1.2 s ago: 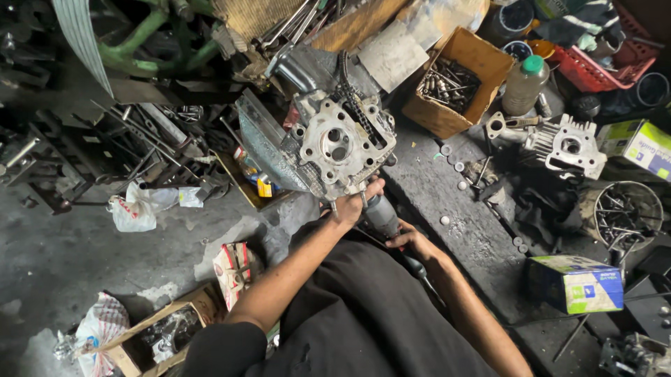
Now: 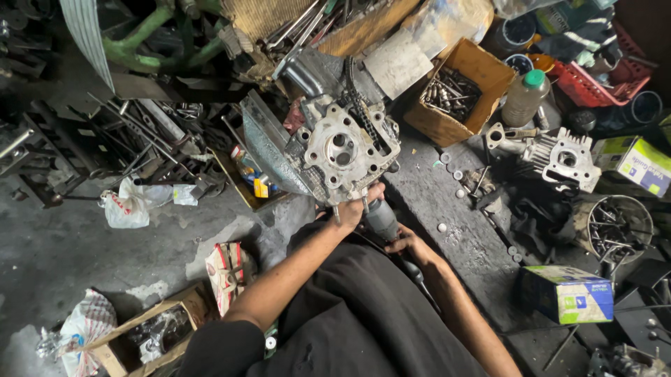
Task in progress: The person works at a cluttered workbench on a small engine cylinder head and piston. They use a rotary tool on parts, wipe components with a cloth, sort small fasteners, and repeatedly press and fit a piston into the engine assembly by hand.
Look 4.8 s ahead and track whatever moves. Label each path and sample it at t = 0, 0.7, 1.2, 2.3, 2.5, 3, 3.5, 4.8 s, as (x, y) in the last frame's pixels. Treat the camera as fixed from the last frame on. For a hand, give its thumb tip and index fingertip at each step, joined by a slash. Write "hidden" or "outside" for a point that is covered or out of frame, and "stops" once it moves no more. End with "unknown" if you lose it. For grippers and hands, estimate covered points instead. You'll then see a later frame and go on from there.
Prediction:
right hand: (387, 249)/(380, 227) (387, 250)/(379, 227) (388, 249)/(377, 227) (384, 246)/(376, 225) (384, 246)/(376, 225) (387, 247)/(379, 228) (388, 247)/(378, 228) (391, 235)/(381, 224)

